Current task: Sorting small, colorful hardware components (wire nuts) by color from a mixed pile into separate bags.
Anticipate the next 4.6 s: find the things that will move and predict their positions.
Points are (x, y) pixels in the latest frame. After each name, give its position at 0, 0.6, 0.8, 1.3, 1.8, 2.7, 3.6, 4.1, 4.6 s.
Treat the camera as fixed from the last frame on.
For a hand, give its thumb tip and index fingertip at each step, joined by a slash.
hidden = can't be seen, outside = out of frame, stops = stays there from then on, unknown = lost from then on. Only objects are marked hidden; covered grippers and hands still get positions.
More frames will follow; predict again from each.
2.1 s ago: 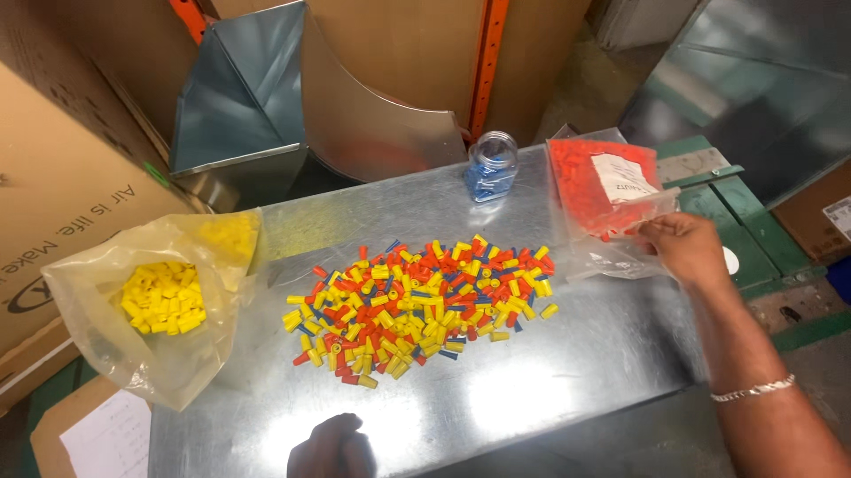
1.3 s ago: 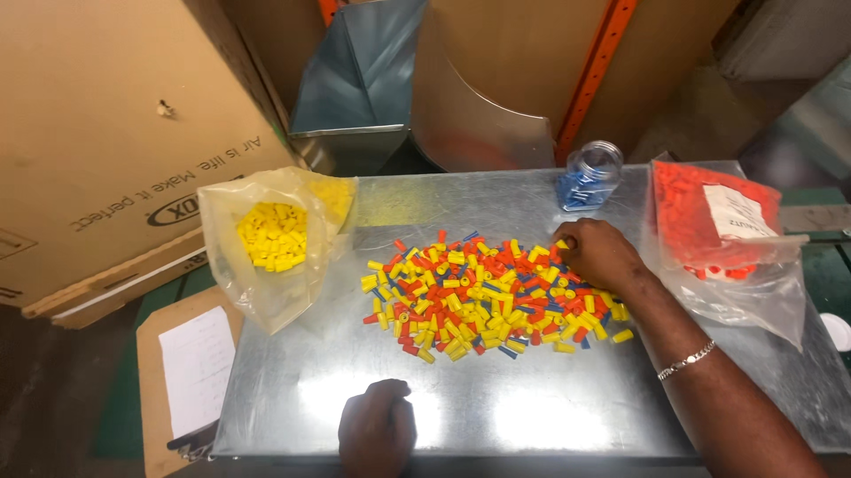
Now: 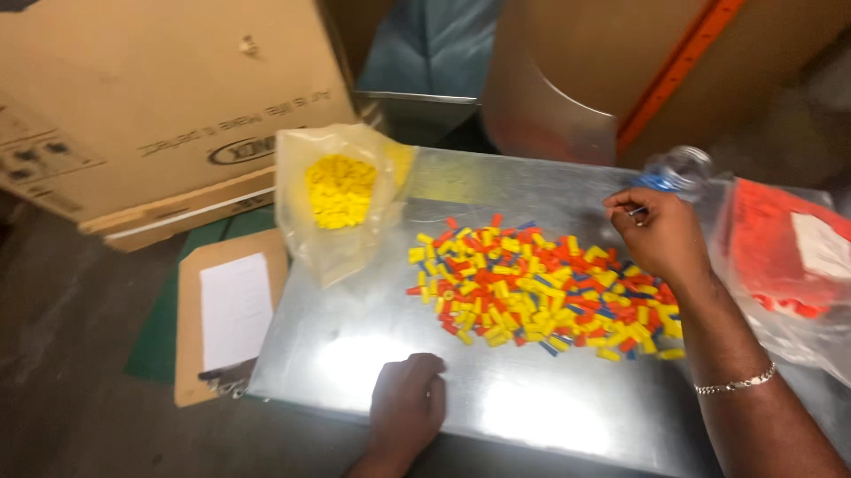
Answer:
orange wire nut: hidden (621, 249) (641, 235) (835, 310) hidden hidden hidden hidden hidden
orange wire nut: hidden hidden hidden hidden (656, 272) (774, 346) hidden hidden hidden
orange wire nut: hidden hidden hidden hidden hidden (679, 286) (679, 286) (657, 278) (534, 277)
left hand: (434, 381)/(444, 369) (431, 374)/(442, 368) (431, 377)/(442, 369) (462, 383)/(467, 382) (432, 375)/(442, 368) (447, 379)/(457, 375) (432, 375)/(443, 367) stops
right hand: (607, 213)/(599, 210) (622, 249)/(619, 247) (650, 246)/(643, 250) outside (656, 271)/(651, 258) (777, 340)/(764, 342) (686, 289)/(662, 272) (665, 285)/(657, 273) (533, 287)/(521, 288)

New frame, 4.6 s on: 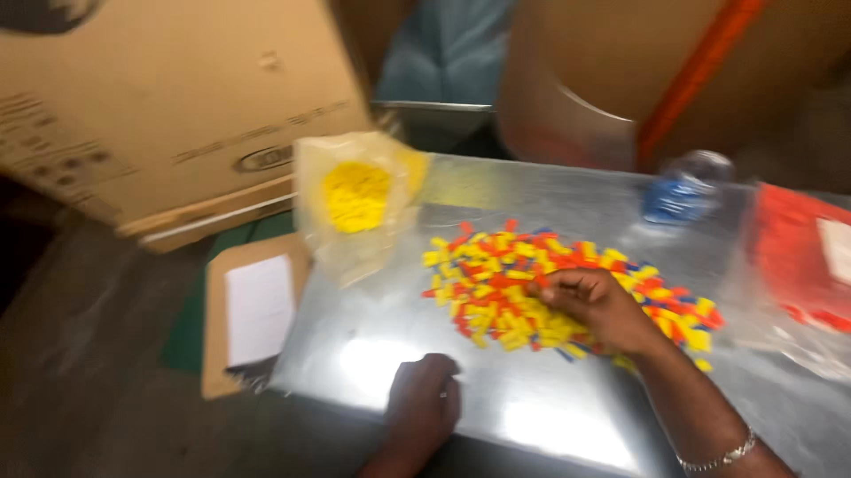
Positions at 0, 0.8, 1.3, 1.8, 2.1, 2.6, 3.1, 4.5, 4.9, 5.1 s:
orange wire nut: (541, 281) (451, 290) hidden hidden hidden hidden hidden hidden hidden hidden
yellow wire nut: hidden hidden (643, 269) (643, 269) (638, 265) (565, 237) hidden hidden hidden hidden
left hand: (444, 383)/(453, 372) (437, 388)/(449, 376) (444, 380)/(454, 372) (446, 378)/(456, 371) (445, 377)/(455, 371) (444, 383)/(452, 372) (439, 385)/(449, 375) (468, 387)/(475, 385) (465, 380)/(476, 380) (449, 379)/(457, 371)
right hand: (539, 291)/(527, 292) (459, 299)/(461, 311) outside/(840, 334) (663, 272)/(661, 260) (643, 268)/(647, 273) (576, 242)/(576, 246) (421, 189)/(416, 189) (774, 344)/(767, 337) outside (706, 285)/(701, 274)

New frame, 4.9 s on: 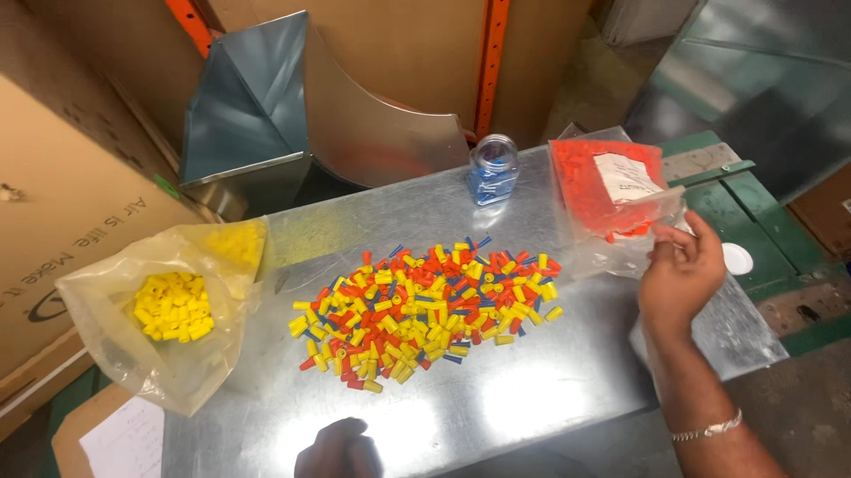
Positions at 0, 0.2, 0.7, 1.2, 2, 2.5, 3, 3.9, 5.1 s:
blue wire nut: (483, 243) (483, 243) (484, 229) (502, 148) hidden hidden hidden hidden hidden
blue wire nut: hidden hidden hidden (465, 244) (478, 208) hidden hidden hidden hidden
orange wire nut: (367, 258) (367, 258) (367, 258) (367, 258) (367, 258) (367, 258) (368, 259) (625, 238) hidden
left hand: (357, 443)/(369, 436) (354, 441)/(360, 429) (353, 447)/(357, 431) (353, 446)/(359, 430) (351, 445)/(357, 430) (351, 445)/(358, 430) (345, 449)/(354, 437) (356, 443)/(366, 429) (366, 283)/(361, 266)
right hand: (661, 239)/(682, 213) (530, 253)/(523, 245) (493, 230)/(486, 235) (506, 149)/(503, 148) (480, 199)/(478, 195) (487, 151)/(477, 149) (360, 259)/(353, 264) (641, 240)/(638, 235) (603, 321)/(606, 317)

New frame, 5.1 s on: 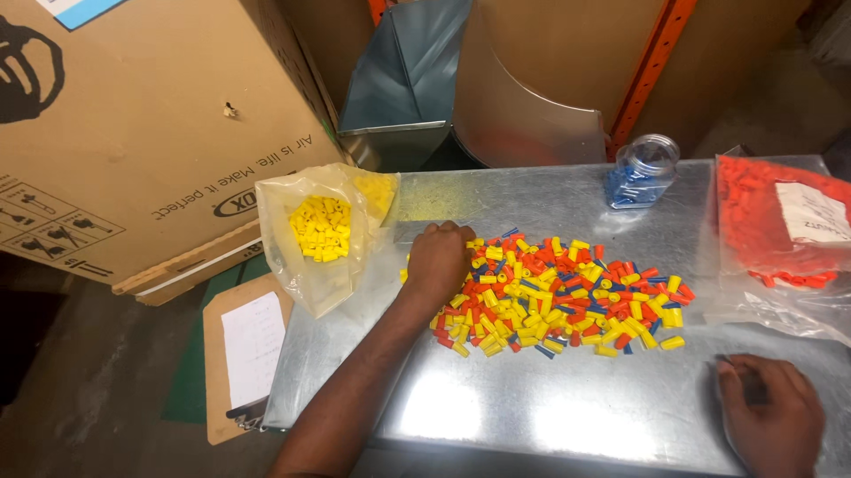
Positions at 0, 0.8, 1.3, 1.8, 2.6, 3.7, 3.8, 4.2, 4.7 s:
yellow wire nut: (471, 244) (336, 245) hidden hidden hidden hidden hidden hidden hidden
orange wire nut: hidden (423, 252) (423, 252) (423, 252) (427, 242) (793, 293) (849, 300) hidden hidden
left hand: (474, 252)/(473, 235) (349, 229)/(338, 218) (406, 267)/(410, 259) (401, 248)/(398, 242) (422, 244)/(423, 236) (815, 286)/(848, 270) (761, 276)/(779, 265) (501, 223)/(503, 220) (516, 220)/(515, 219)
right hand: (724, 363)/(729, 360) (707, 350)/(713, 342) (708, 355)/(712, 345) (705, 352)/(711, 342) (706, 353)/(710, 342) (707, 354)/(713, 348) stops

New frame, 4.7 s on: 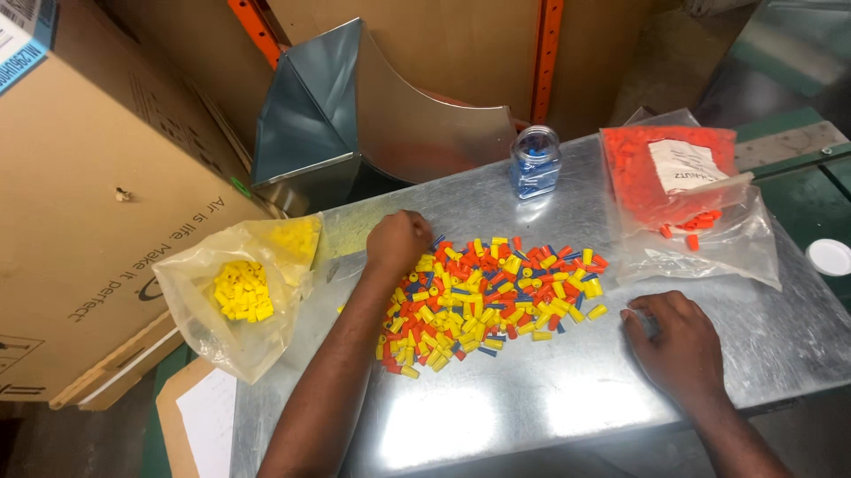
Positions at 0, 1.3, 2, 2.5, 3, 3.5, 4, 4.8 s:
blue wire nut: (437, 240) (437, 240) (482, 181) hidden hidden hidden hidden hidden
blue wire nut: hidden hidden hidden (440, 241) (438, 239) (500, 174) hidden hidden
left hand: (432, 233)/(432, 232) (414, 242)/(416, 235) (474, 172)/(477, 189) (461, 188)/(472, 200) (438, 241)/(431, 237) (495, 182)/(497, 192) (473, 189)/(477, 197) (467, 219)/(463, 231)

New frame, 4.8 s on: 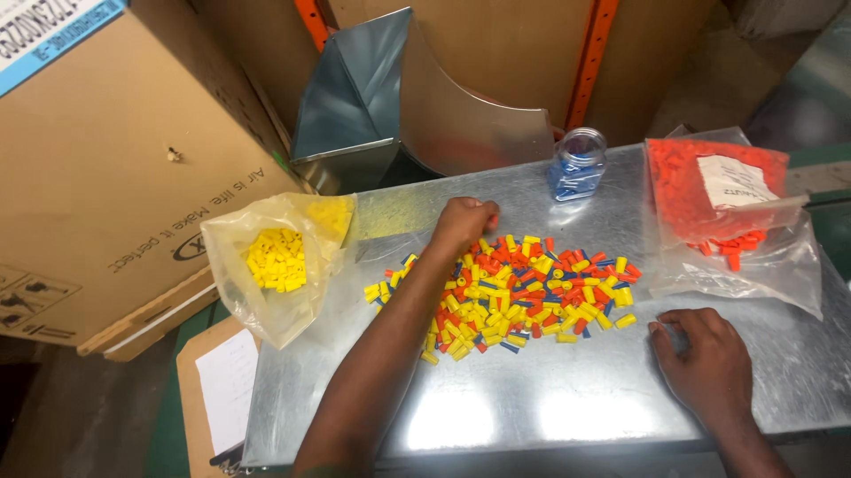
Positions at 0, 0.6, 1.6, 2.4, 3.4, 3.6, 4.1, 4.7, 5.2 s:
yellow wire nut: hidden hidden hidden hidden (360, 255) (274, 261) hidden hidden hidden
orange wire nut: hidden hidden hidden hidden (373, 275) (373, 275) (389, 263) (408, 249) hidden
left hand: (502, 212)/(496, 224) (715, 260)/(721, 256) (483, 241)/(485, 236) (389, 248)/(390, 233) (357, 259)/(353, 255) (284, 263)/(271, 255) (380, 280)/(384, 261) (411, 255)/(415, 252) (716, 270)/(722, 267)

